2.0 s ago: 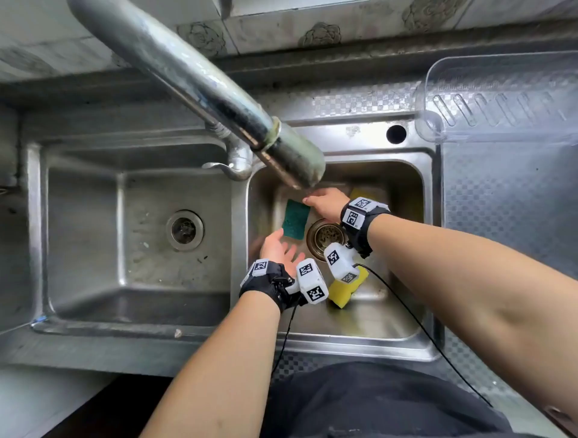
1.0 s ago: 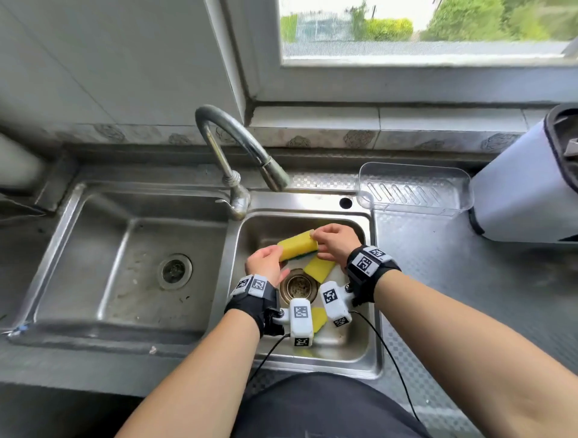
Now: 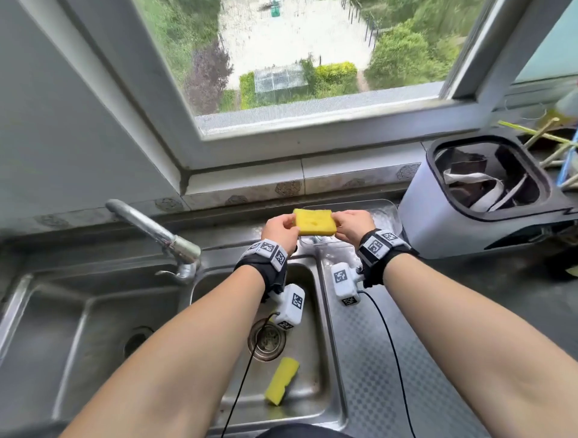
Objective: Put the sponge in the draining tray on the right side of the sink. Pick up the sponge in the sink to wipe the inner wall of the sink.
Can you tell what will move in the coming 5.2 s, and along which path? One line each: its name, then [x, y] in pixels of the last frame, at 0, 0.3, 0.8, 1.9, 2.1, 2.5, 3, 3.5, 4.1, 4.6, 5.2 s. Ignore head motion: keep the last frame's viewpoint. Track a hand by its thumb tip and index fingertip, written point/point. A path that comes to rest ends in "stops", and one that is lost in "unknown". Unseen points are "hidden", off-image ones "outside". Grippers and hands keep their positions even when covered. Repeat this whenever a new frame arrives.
yellow sponge with green scouring pad: [281, 300] [281, 300] [281, 300] [279, 310] [281, 305] [269, 302] [291, 260] [327, 221] [333, 219] [327, 218] [333, 218]
left hand: [299, 229]/[299, 219] [301, 229]/[302, 218] [284, 240]/[286, 236] [267, 326]/[270, 319] [272, 320]/[274, 315] [258, 304]/[252, 299] [269, 269]/[266, 258] [313, 224]/[308, 214] [324, 220]/[319, 215] [297, 233]/[304, 230] [256, 339]/[260, 344]
right hand: [331, 217]/[332, 217] [322, 215]/[324, 219] [321, 210]/[320, 212] [273, 301]/[284, 295] [277, 300]/[286, 292] [276, 292]/[284, 285] [302, 255]/[306, 251] [340, 220]/[340, 219] [343, 218]/[345, 223] [332, 207]/[332, 213] [274, 321]/[277, 325]

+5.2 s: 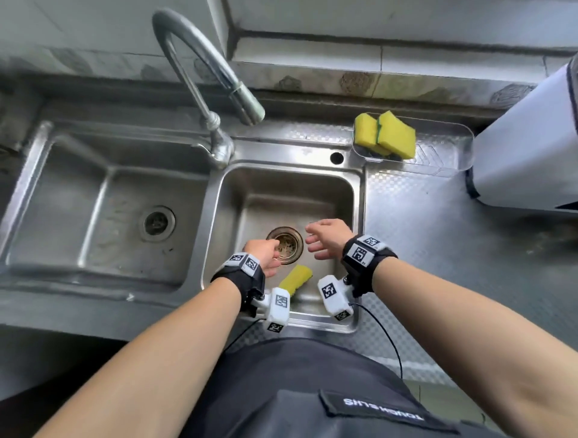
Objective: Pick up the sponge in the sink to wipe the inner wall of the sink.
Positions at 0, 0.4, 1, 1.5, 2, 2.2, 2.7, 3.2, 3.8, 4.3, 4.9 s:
yellow sponge with green scouring pad: [295, 279] [295, 279] [285, 274] [286, 226] [259, 207] [244, 196] [222, 232] [235, 291] [325, 304] [335, 250] [336, 284]
left hand: [282, 242]/[284, 247] [275, 259]/[272, 264] [275, 258]/[273, 265] [273, 233]/[275, 242] [250, 234]/[256, 236] [219, 231]/[224, 227] [180, 227]/[186, 219] [183, 241]/[189, 236] [238, 246]/[243, 244] [242, 249]/[246, 245] [245, 254]/[249, 252]
right hand: [305, 228]/[307, 232] [288, 252]/[292, 256] [293, 255]/[295, 253] [296, 211]/[300, 216] [252, 204]/[257, 205] [235, 192]/[239, 190] [211, 237]/[216, 231] [229, 290]/[222, 290] [306, 306]/[324, 306] [327, 253]/[333, 242] [325, 291]/[334, 278]

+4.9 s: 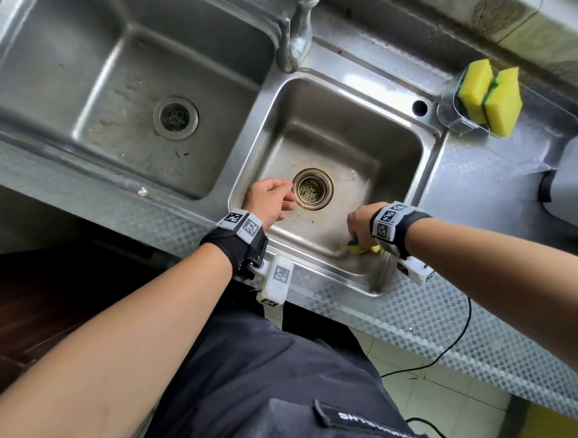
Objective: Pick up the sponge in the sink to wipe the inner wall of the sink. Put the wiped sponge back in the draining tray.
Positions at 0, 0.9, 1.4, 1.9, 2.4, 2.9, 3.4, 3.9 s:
yellow sponge with green scouring pad: [362, 246] [372, 237] [282, 243] [307, 254] [350, 273] [375, 227] [504, 152] [568, 113]
left hand: [289, 184]/[293, 184] [287, 186]/[292, 187] [270, 188]/[276, 192] [257, 181]/[263, 182] [287, 184]/[292, 187] [353, 204]/[358, 195] [493, 144]/[476, 123] [576, 106]/[546, 96]
right hand: [357, 249]/[369, 239] [385, 248]/[381, 242] [285, 252]/[290, 244] [313, 258]/[310, 253] [365, 284]/[356, 281] [379, 227]/[379, 222] [536, 177]/[545, 181] [577, 134]/[564, 132]

